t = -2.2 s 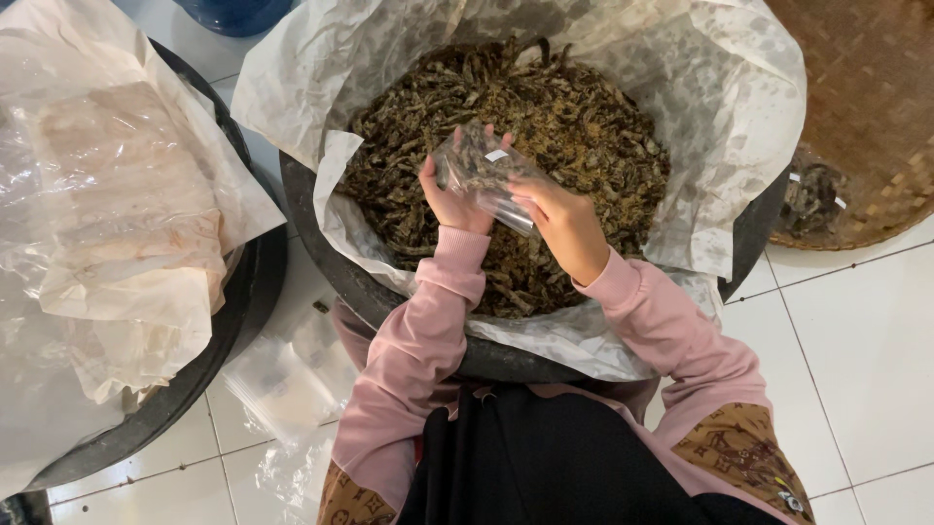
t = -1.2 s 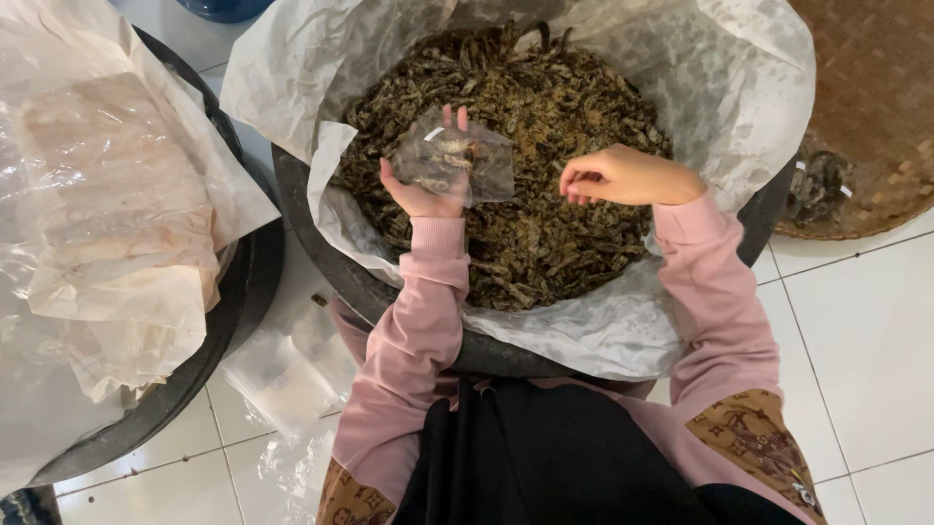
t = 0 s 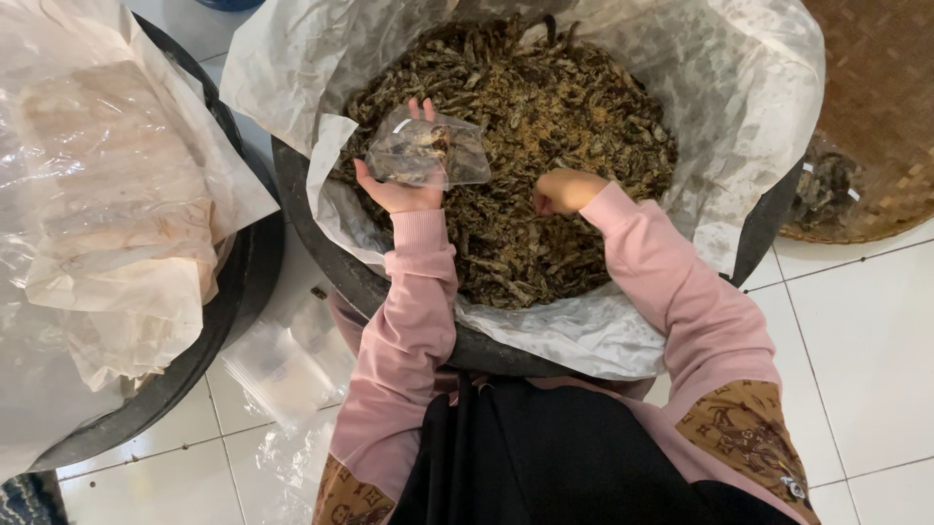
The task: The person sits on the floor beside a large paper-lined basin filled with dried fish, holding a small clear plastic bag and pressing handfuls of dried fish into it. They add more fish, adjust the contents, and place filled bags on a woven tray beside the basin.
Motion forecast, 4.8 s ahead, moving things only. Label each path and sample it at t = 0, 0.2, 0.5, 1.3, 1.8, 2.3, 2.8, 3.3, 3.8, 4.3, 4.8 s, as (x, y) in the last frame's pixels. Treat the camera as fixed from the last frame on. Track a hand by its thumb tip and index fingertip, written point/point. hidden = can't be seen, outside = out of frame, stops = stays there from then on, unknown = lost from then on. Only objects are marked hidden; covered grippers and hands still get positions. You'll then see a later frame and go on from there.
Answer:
small clear plastic bag with white label: (428, 153) (436, 148) (440, 147) (457, 142) (458, 138) (410, 141) (407, 142) (449, 144) (556, 221) (555, 231) (547, 227)
dried fish piece: hidden (532, 199) (500, 165) (445, 155) hidden hidden hidden hidden hidden hidden hidden
dried fish piece: hidden hidden hidden hidden hidden hidden hidden (542, 119) (570, 244) (558, 224) hidden
left hand: (355, 158)/(394, 110) (361, 151)/(393, 108) (362, 148)/(389, 105) (393, 131)/(424, 82) (385, 129)/(419, 83) (339, 152)/(374, 101) (338, 155)/(368, 104) (376, 145)/(418, 99) (491, 174)/(558, 164) (494, 175)/(555, 176) (490, 177)/(527, 179)
right hand: (542, 212)/(536, 208) (550, 193)/(540, 189) (531, 174)/(524, 159) (460, 178)/(465, 161) (486, 177)/(448, 153) (516, 159)/(511, 160) (473, 144)/(483, 133) (566, 140)/(570, 119) (588, 282)/(601, 252) (568, 264)/(581, 251) (554, 252)/(566, 246)

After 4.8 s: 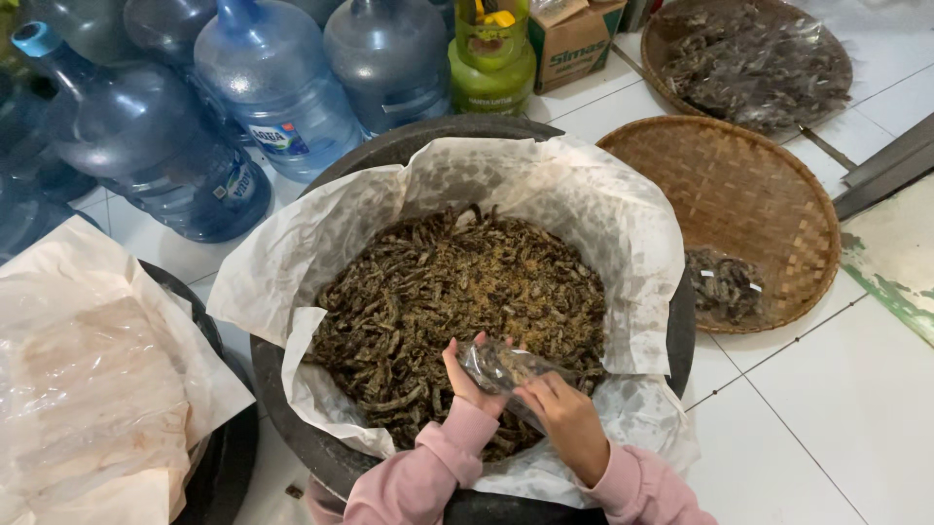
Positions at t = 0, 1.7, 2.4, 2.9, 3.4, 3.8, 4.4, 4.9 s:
small clear plastic bag with white label: (511, 373) (479, 362) (474, 370) (463, 359) (449, 341) (442, 332) (426, 329) (435, 326)
left hand: (451, 339)/(484, 334) (412, 342)/(443, 331) (404, 354)/(435, 341) (394, 351)/(424, 336) (379, 339)/(409, 321) (371, 336)/(403, 313) (359, 324)/(388, 296) (363, 319)/(394, 286)

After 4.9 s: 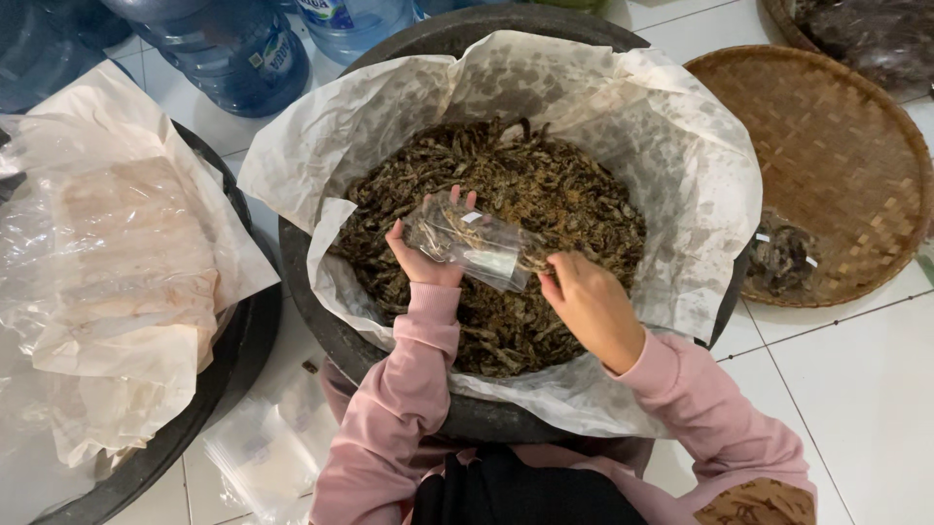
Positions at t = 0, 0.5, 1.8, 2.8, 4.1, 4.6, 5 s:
small clear plastic bag with white label: (467, 241) (469, 238) (497, 247) (496, 342) (494, 329) (494, 326) (488, 313)
left hand: (396, 220)/(432, 192) (407, 223)/(447, 184) (452, 238)/(474, 221) (460, 321)/(492, 312) (448, 317)/(475, 303) (446, 315)/(472, 302) (430, 308)/(456, 287)
right hand: (540, 279)/(552, 268) (491, 270)/(477, 246) (493, 271)/(501, 258) (522, 338)/(494, 324) (522, 358)/(501, 346) (502, 355)/(480, 339) (531, 311)/(527, 306)

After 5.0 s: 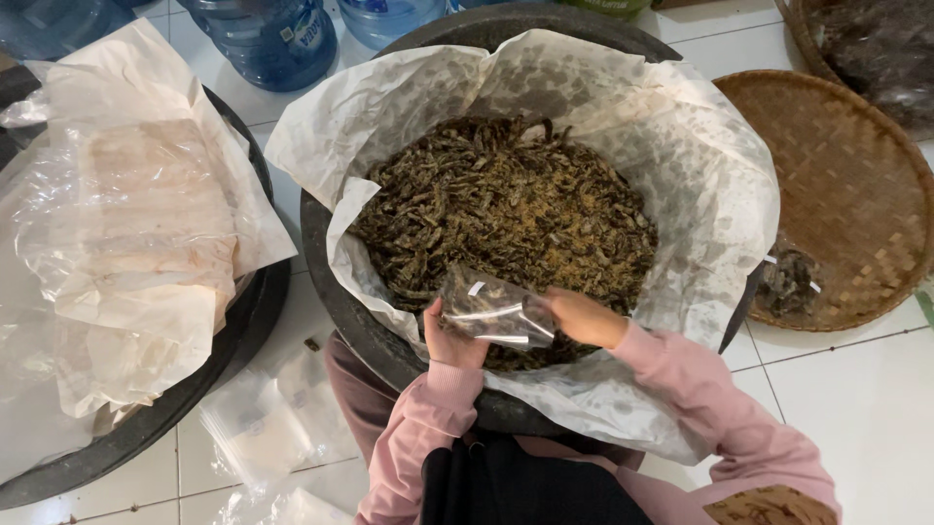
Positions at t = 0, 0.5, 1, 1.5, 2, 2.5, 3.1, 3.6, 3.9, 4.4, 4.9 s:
small clear plastic bag with white label: (493, 309) (487, 285) (497, 285) (505, 285) (509, 289) (512, 287) (533, 304) (522, 306) (525, 303) (507, 287) (497, 274)
dried fish piece: (536, 302) (536, 294) (538, 277) hidden hidden hidden hidden hidden hidden hidden hidden
long dried fish piece: hidden hidden hidden hidden hidden hidden hidden hidden hidden (539, 237) (610, 268)
left hand: (438, 299)/(464, 281) (432, 291)/(462, 271) (455, 290)/(480, 270) (468, 291)/(497, 273) (475, 290)/(507, 279) (475, 288)/(504, 279) (491, 294)/(525, 285) (480, 303)/(513, 289) (475, 299)/(509, 286) (458, 292)/(489, 275) (455, 286)/(473, 278)
right hand: (535, 312)/(531, 306) (562, 311)/(563, 289) (562, 283)/(567, 269) (553, 303)/(541, 284) (556, 300)/(548, 286) (543, 298)/(537, 274) (521, 281)/(514, 277) (470, 287)/(445, 276) (472, 283)/(437, 268) (563, 259)/(555, 250) (650, 278)/(641, 271)

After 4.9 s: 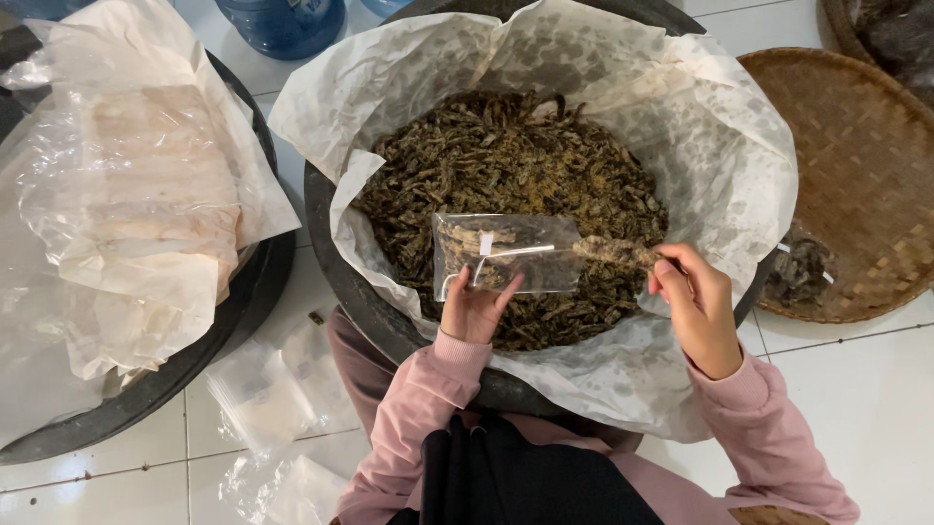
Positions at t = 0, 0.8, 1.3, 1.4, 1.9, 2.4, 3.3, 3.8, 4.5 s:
small clear plastic bag with white label: (505, 255) (507, 258) (502, 262) (502, 261) (505, 266) (505, 272) (479, 265) (474, 268) (464, 268)
long dried fish piece: (619, 252) (548, 270) (524, 273) (521, 273) hidden hidden hidden hidden hidden
left hand: (463, 266)/(480, 259) (463, 272)/(483, 250) (467, 276)/(489, 258) (465, 275)/(486, 256) (480, 271)/(505, 254) (487, 275)/(501, 263) (448, 269)/(467, 250) (440, 273)/(459, 251) (430, 276)/(447, 255)
right hand: (659, 264)/(650, 257) (590, 293)/(575, 278) (564, 282)/(555, 262) (558, 281)/(560, 265) (552, 307)/(552, 284) (555, 300)/(541, 284) (553, 299)/(530, 294) (525, 328)/(524, 315) (531, 287)/(521, 271)

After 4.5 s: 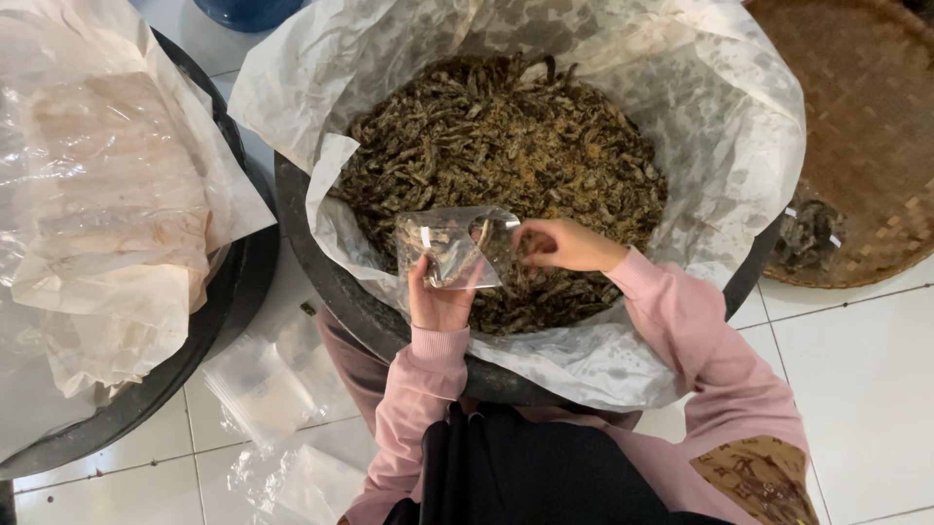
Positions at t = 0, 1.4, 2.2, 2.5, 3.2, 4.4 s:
small clear plastic bag with white label: (457, 246) (486, 246) (499, 237) (495, 235) (500, 238) (532, 206)
left hand: (422, 257)/(439, 234) (459, 242)/(480, 238) (464, 240)/(483, 240) (461, 239)/(482, 237) (460, 240)/(480, 243) (505, 209)/(531, 193)
right hand: (528, 262)/(517, 245) (527, 252)/(511, 234) (572, 287)/(574, 285) (561, 292)/(570, 290) (554, 286)/(549, 283) (583, 207)/(570, 178)

